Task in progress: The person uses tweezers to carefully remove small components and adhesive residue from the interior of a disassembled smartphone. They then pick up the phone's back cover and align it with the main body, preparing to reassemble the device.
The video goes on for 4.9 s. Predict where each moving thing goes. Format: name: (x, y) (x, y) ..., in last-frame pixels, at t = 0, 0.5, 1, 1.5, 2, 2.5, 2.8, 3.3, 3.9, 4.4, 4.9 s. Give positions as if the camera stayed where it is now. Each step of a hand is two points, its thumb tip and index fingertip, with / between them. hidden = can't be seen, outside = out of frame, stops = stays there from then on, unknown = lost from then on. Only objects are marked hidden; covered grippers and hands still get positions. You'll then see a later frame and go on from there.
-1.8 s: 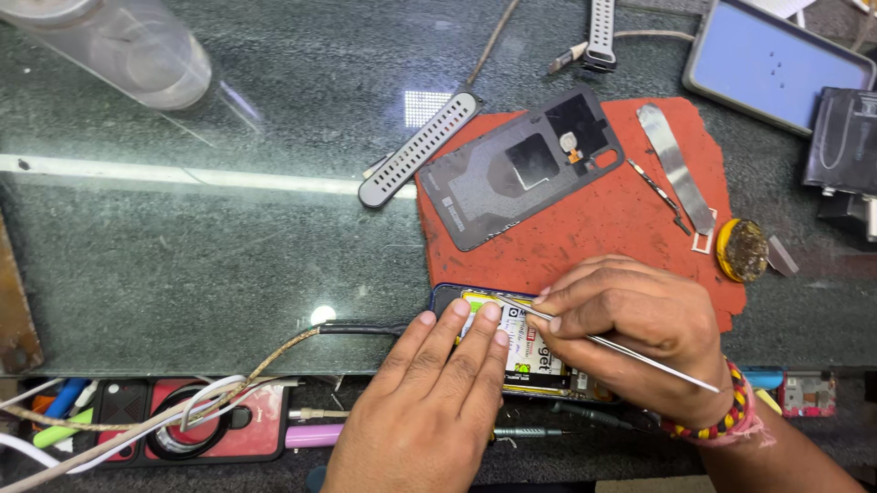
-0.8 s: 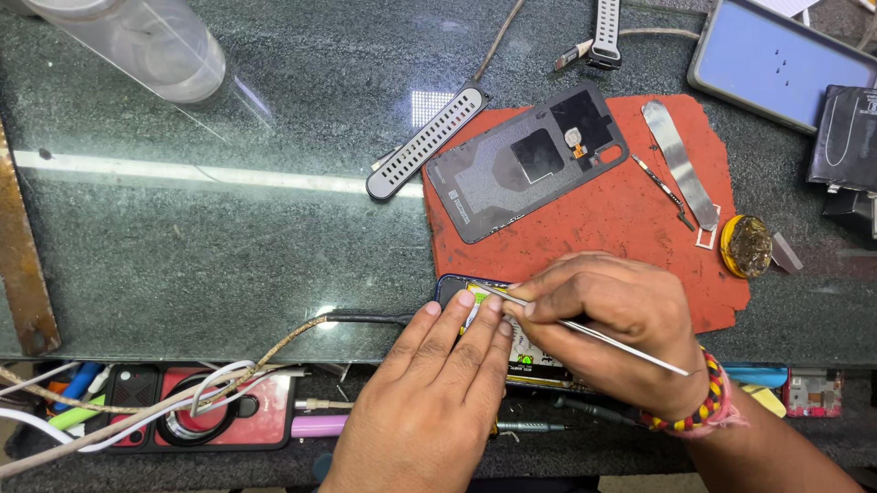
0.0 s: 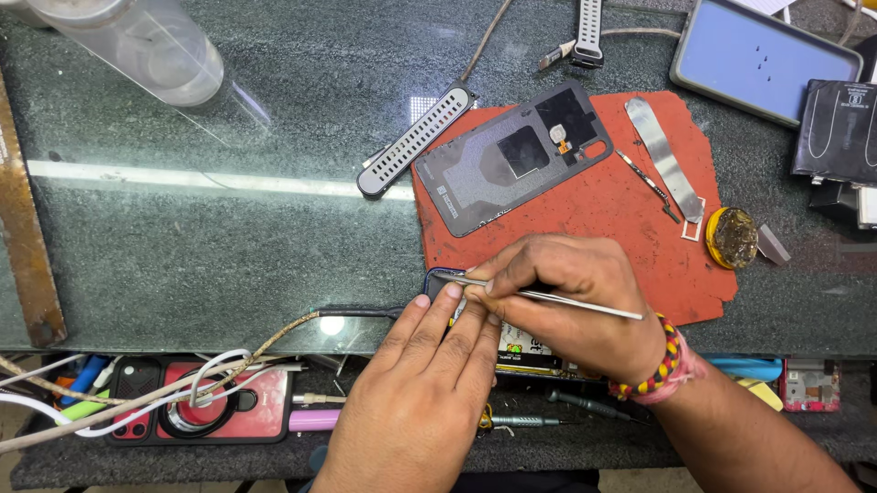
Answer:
metal tweezers: (539, 296) (546, 307) (560, 294) (709, 479) (733, 360) (712, 342) (702, 340) (709, 338) (715, 332) (641, 325) (605, 317)
left hand: (481, 376)/(489, 312) (484, 380)/(488, 321) (497, 379)/(497, 312) (572, 466)/(554, 439) (582, 440)/(559, 380) (566, 387)/(563, 306) (564, 384)/(560, 303) (564, 386)/(562, 306) (564, 381)/(561, 306) (564, 387)/(562, 309) (547, 357)/(554, 316)
right hand: (490, 299)/(501, 292) (486, 305)/(505, 296) (493, 303)/(516, 301) (636, 478)/(675, 477) (655, 327)/(684, 333) (627, 315)/(662, 318) (623, 318)/(653, 318) (628, 316)/(659, 318) (639, 311)/(667, 309) (597, 310)/(604, 287) (608, 313)/(616, 301)

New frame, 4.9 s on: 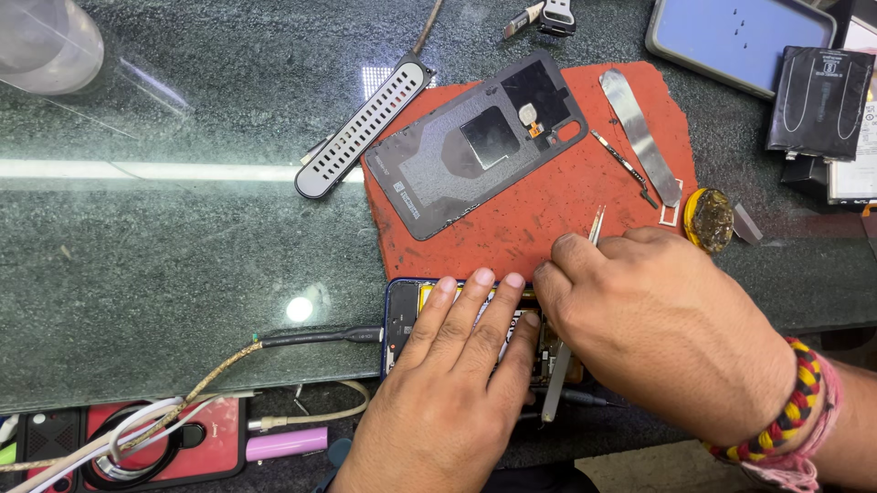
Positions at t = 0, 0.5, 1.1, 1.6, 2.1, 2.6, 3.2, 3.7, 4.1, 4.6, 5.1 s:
metal tweezers: (573, 318) (668, 328) (583, 305) (564, 315) (578, 305) (785, 296) (691, 392) (676, 386) (675, 384) (694, 384) (667, 380)
left hand: (515, 372)/(521, 323) (528, 384)/(526, 313) (522, 376)/(521, 312) (518, 377)/(517, 326) (520, 376)/(522, 318) (535, 390)/(529, 317) (547, 375)/(564, 318) (550, 367)/(564, 319) (549, 367)/(564, 318) (546, 366)/(563, 318) (546, 373)/(560, 317)
right hand: (577, 313)/(583, 300) (620, 308)/(627, 292) (544, 293)/(542, 278) (544, 313)/(554, 291) (562, 306)/(561, 281) (792, 275)/(727, 301) (619, 342)/(653, 358) (611, 339)/(648, 354) (608, 341)/(639, 352) (615, 332)/(652, 347) (602, 331)/(634, 344)

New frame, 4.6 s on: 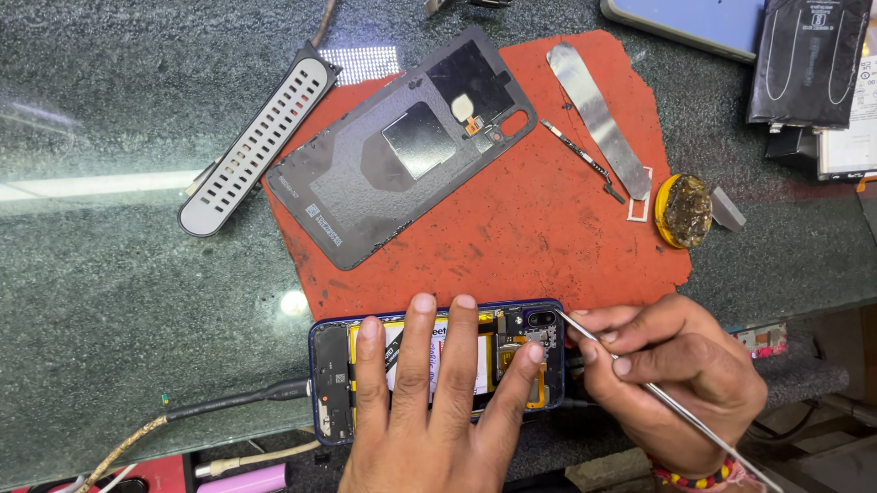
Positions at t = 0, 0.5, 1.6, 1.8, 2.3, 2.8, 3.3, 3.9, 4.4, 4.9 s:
metal tweezers: (671, 404) (643, 400) (640, 446) (637, 446) (623, 441) (612, 449) (623, 450) (613, 433) (618, 439) (621, 421)
left hand: (510, 393)/(526, 339) (510, 400)/(523, 338) (532, 405)/(516, 321) stops
right hand: (586, 346)/(626, 363) (572, 344)/(607, 360) (578, 386)/(614, 415) (575, 382)/(616, 413) (570, 371)/(608, 404) (561, 380)/(595, 408) (569, 374)/(602, 409) (564, 366)/(596, 396) (564, 358)/(596, 390) (564, 343)/(599, 374)

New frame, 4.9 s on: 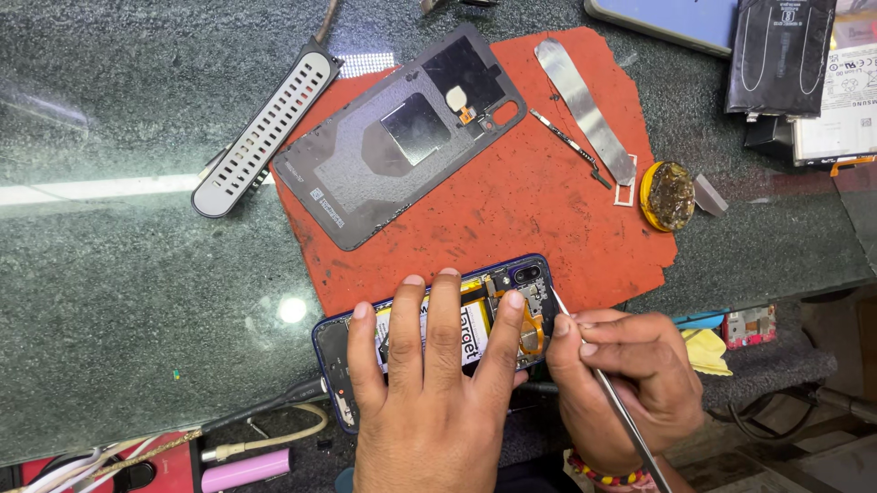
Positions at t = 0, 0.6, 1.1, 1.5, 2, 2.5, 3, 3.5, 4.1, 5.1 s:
metal tweezers: (612, 393) (608, 395) (601, 396) (604, 389) (612, 406) (643, 373) (600, 332) (612, 322) (766, 443) (673, 407)
left hand: (524, 376)/(509, 298) (526, 379)/(512, 299) (525, 378)/(512, 297) (523, 377)/(510, 299) (526, 381)/(515, 300) (527, 387)/(518, 303) (526, 392)/(515, 305) (529, 392)/(515, 303) (529, 384)/(503, 286) (495, 426)/(478, 311)
right hand: (558, 323)/(591, 350) (556, 326)/(587, 355) (554, 329)/(582, 358) (556, 322)/(584, 347) (557, 329)/(587, 354) (580, 308)/(613, 322) (547, 292)/(558, 258) (580, 271)/(598, 270) (715, 384)/(707, 384) (602, 393)/(641, 380)

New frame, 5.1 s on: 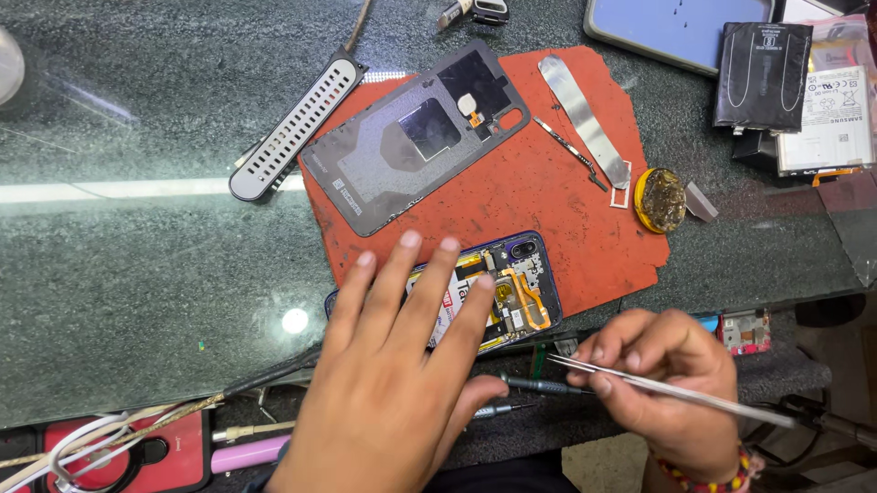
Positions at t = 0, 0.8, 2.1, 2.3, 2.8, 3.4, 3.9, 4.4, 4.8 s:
metal tweezers: (669, 390) (646, 380) (464, 451) (464, 450) (450, 457) (469, 457) (473, 452) (504, 450) (520, 444)
left hand: (498, 394)/(484, 282) (422, 413)/(396, 298) (380, 408)/(329, 293) (379, 408)/(331, 293) (380, 407)/(339, 295) (385, 411)/(338, 298) (383, 405)/(340, 296) (385, 435)/(378, 388) (354, 427)/(346, 393)
right hand: (602, 378)/(638, 364) (575, 382)/(608, 380) (412, 439)/(434, 445) (412, 437)/(440, 442) (395, 434)/(421, 440) (414, 432)/(445, 441) (412, 426)/(444, 431) (434, 427)/(470, 431) (451, 424)/(485, 425)

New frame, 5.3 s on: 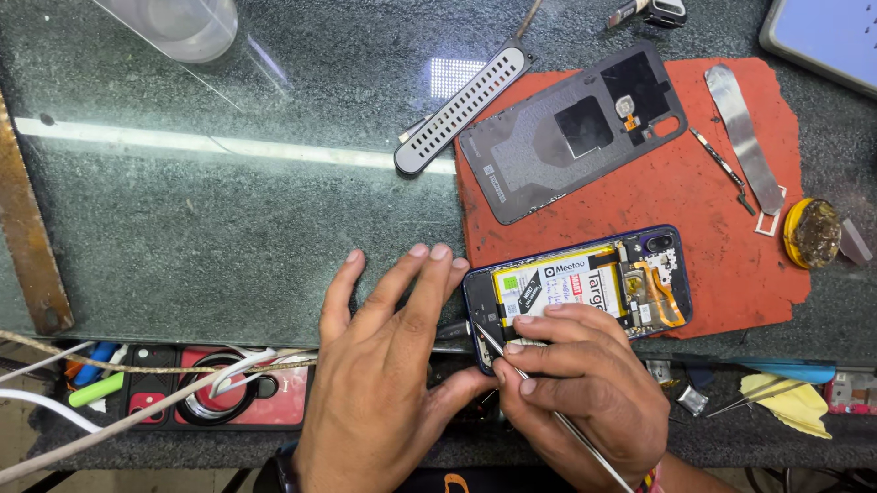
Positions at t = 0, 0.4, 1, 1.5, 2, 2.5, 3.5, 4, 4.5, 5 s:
metal tweezers: (559, 418) (539, 411) (531, 409) (552, 417) (550, 418) (542, 407) (602, 423) (602, 419) (601, 417) (558, 411)
blue smartphone body with exposed battery: (577, 297) (574, 296) (573, 297) (572, 300) (575, 299) (573, 298) (584, 303) stops
left hand: (489, 378)/(445, 259) (480, 382)/(448, 262) (478, 383)/(442, 260) (484, 385)/(446, 264) (486, 383)/(445, 259) (485, 385)/(444, 259) (445, 350)/(464, 323) (457, 345)/(496, 317) (444, 316)/(475, 287) (442, 314)/(465, 292)
right hand: (495, 371)/(530, 382) (482, 362)/(513, 375) (478, 361)/(499, 371) (488, 364)/(521, 377) (486, 362)/(512, 374) (481, 358)/(510, 370) (530, 367)/(579, 382) (530, 368)/(584, 381) (532, 369)/(582, 381) (492, 361)/(530, 374)

